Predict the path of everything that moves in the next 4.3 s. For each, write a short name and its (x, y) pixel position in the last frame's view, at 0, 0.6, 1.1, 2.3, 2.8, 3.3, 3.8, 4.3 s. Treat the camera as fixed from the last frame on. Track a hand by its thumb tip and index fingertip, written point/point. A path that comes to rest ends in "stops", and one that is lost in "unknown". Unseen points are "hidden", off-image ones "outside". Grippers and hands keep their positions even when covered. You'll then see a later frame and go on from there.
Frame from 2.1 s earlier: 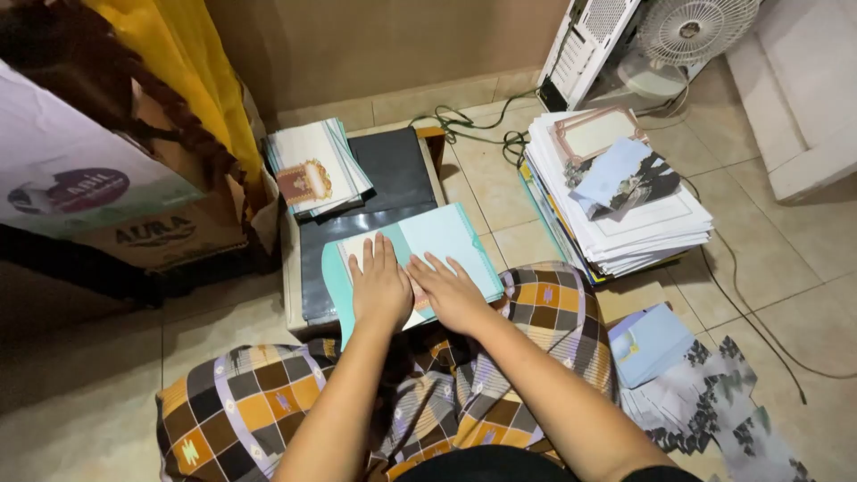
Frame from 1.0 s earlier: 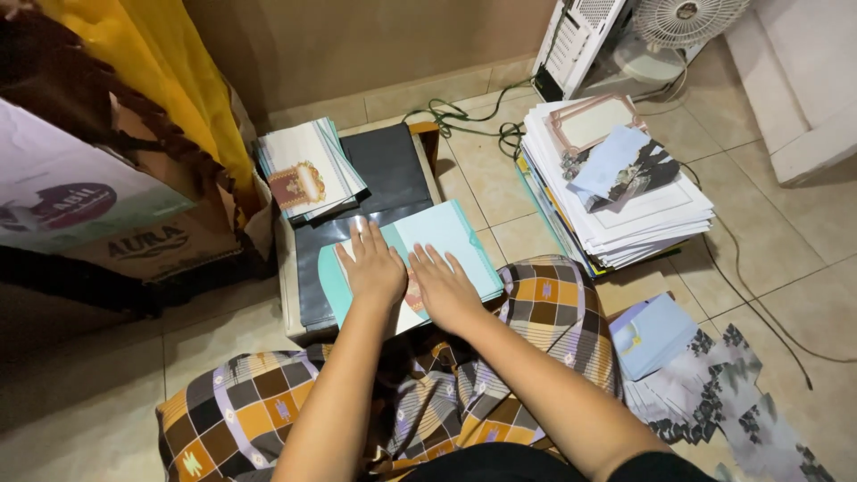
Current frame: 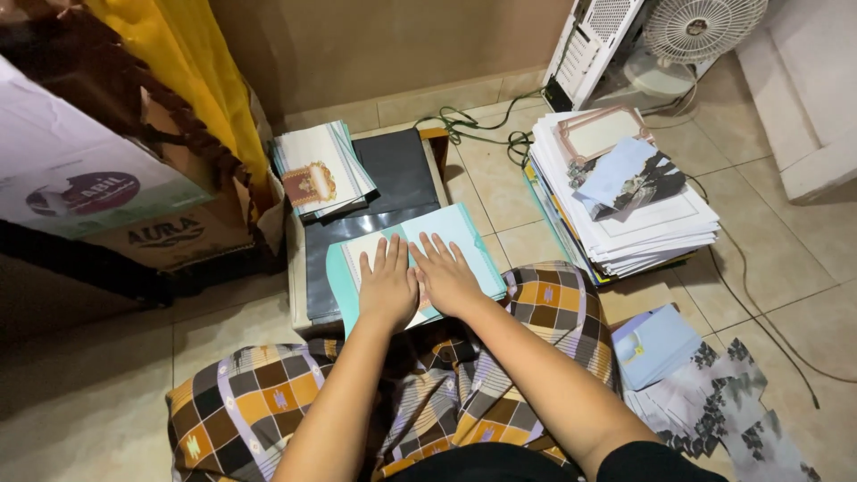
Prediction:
left hand: (411, 271)/(403, 244) (412, 288)/(406, 260) (413, 266)/(406, 239) (383, 268)/(394, 260) (404, 261)/(413, 251) (390, 269)/(390, 259) (405, 274)/(405, 250) (406, 278)/(397, 250)
right hand: (423, 271)/(411, 245) (421, 273)/(409, 249) (431, 284)/(420, 257) (414, 305)/(422, 263) (442, 274)/(429, 248) (419, 276)/(397, 278) (432, 291)/(412, 265) (417, 264)/(399, 239)

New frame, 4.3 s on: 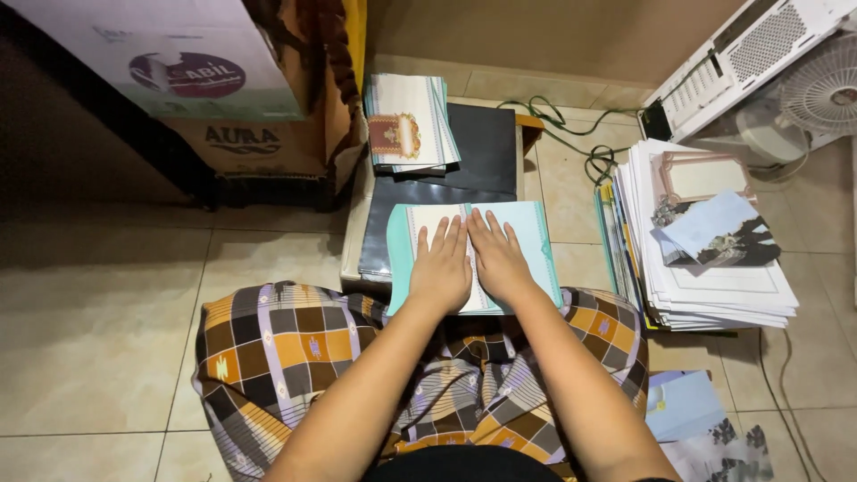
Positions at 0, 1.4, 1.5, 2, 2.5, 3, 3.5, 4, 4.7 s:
teal and cream invitation card with brown ornament: (442, 258) (443, 251) (440, 250) (449, 252) (442, 234) (408, 114) stops
left hand: (465, 258)/(462, 226) (467, 241)/(462, 213) (467, 240)/(469, 211) (511, 310)/(487, 291) (432, 284)/(459, 249) (398, 155)/(395, 128) (458, 132)/(454, 111) (567, 267)/(569, 254) (547, 286)/(552, 278)
right hand: (480, 247)/(468, 217) (482, 262)/(475, 233) (481, 263)/(476, 233) (525, 246)/(524, 222) (530, 242)/(522, 224) (513, 248)/(507, 228) (510, 253)/(507, 236) (513, 247)/(508, 232) (508, 244)/(503, 229)

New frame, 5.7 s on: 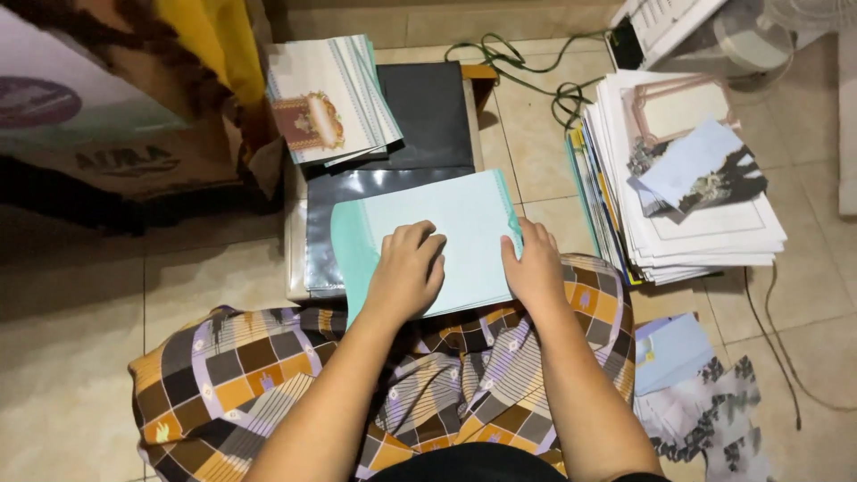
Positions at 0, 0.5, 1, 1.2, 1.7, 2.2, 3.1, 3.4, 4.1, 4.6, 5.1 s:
teal and cream invitation card with pale blue inside: (428, 246) (427, 253) (417, 251) (417, 248) (405, 254) (408, 247) stops
left hand: (439, 259)/(444, 241) (416, 234)/(429, 234) (407, 227)/(412, 256) (401, 224)/(414, 253) (378, 221)/(329, 188) (425, 226)/(419, 200) (423, 231)/(424, 200) (426, 231)/(424, 200) (431, 235)/(424, 199) stops
right hand: (507, 237)/(518, 222) (429, 299)/(425, 262) (407, 302)/(413, 261) (418, 307)/(441, 248) (440, 272)/(432, 237) (456, 270)/(434, 231) (453, 258)/(431, 223) (452, 251)/(435, 216) (445, 229)/(437, 195) (447, 236)/(439, 205) (451, 247)/(444, 215)

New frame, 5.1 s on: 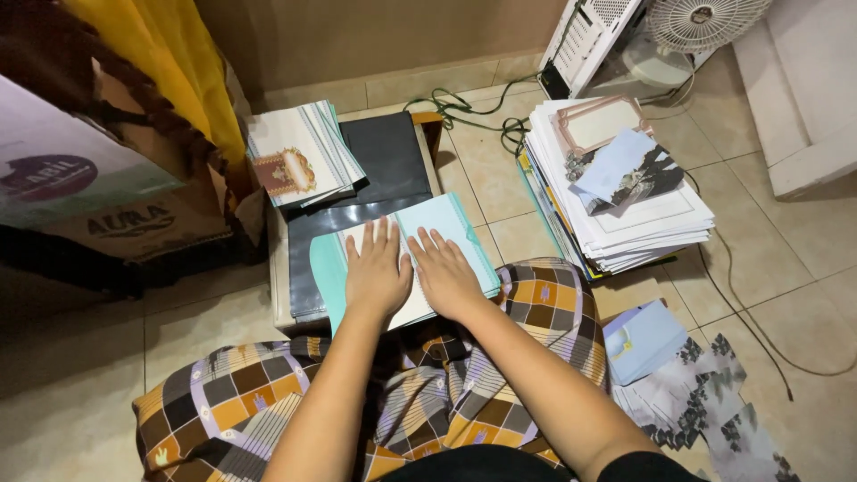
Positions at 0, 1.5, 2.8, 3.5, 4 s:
right hand: (421, 265)/(411, 239) (425, 282)/(413, 254) (416, 261)/(406, 233) stops

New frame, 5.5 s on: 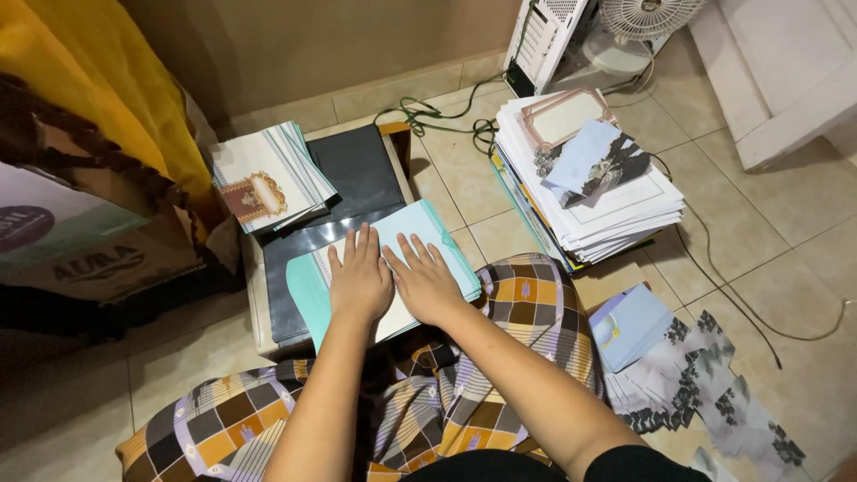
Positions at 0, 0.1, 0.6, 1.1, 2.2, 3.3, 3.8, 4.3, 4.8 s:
left hand: (381, 260)/(373, 233) (380, 261)/(371, 233) (376, 257)/(367, 230) (379, 256)/(370, 230) (382, 262)/(374, 235) (382, 270)/(372, 240) (381, 267)/(373, 239) (381, 266)/(374, 238) (387, 283)/(371, 256)

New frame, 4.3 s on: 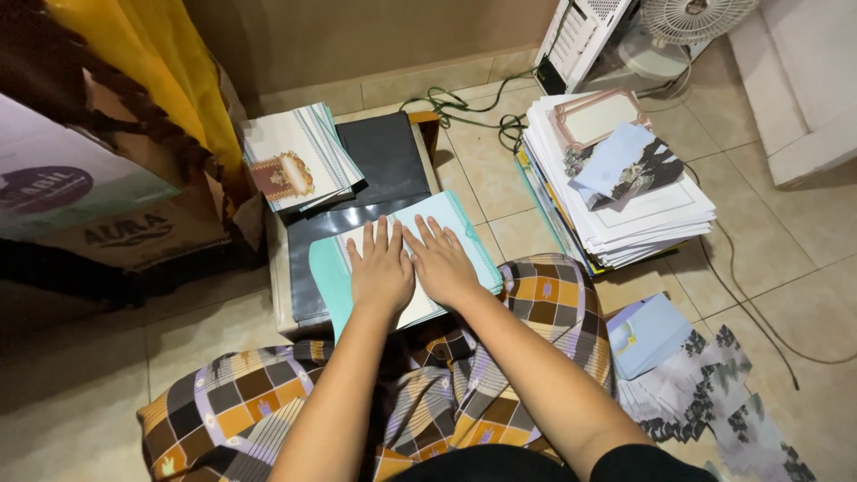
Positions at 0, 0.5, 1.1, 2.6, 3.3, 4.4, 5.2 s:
left hand: (403, 254)/(398, 227) (408, 272)/(393, 244) (404, 275)/(390, 244) (435, 341)/(426, 271) (429, 330)/(426, 284) (371, 254)/(359, 272) (396, 268)/(396, 246)
right hand: (414, 254)/(404, 230) (410, 258)/(398, 234) (418, 253)/(392, 231) (435, 247)/(417, 239) (430, 244)/(414, 240) (439, 245)/(437, 239) (425, 281)/(398, 258)

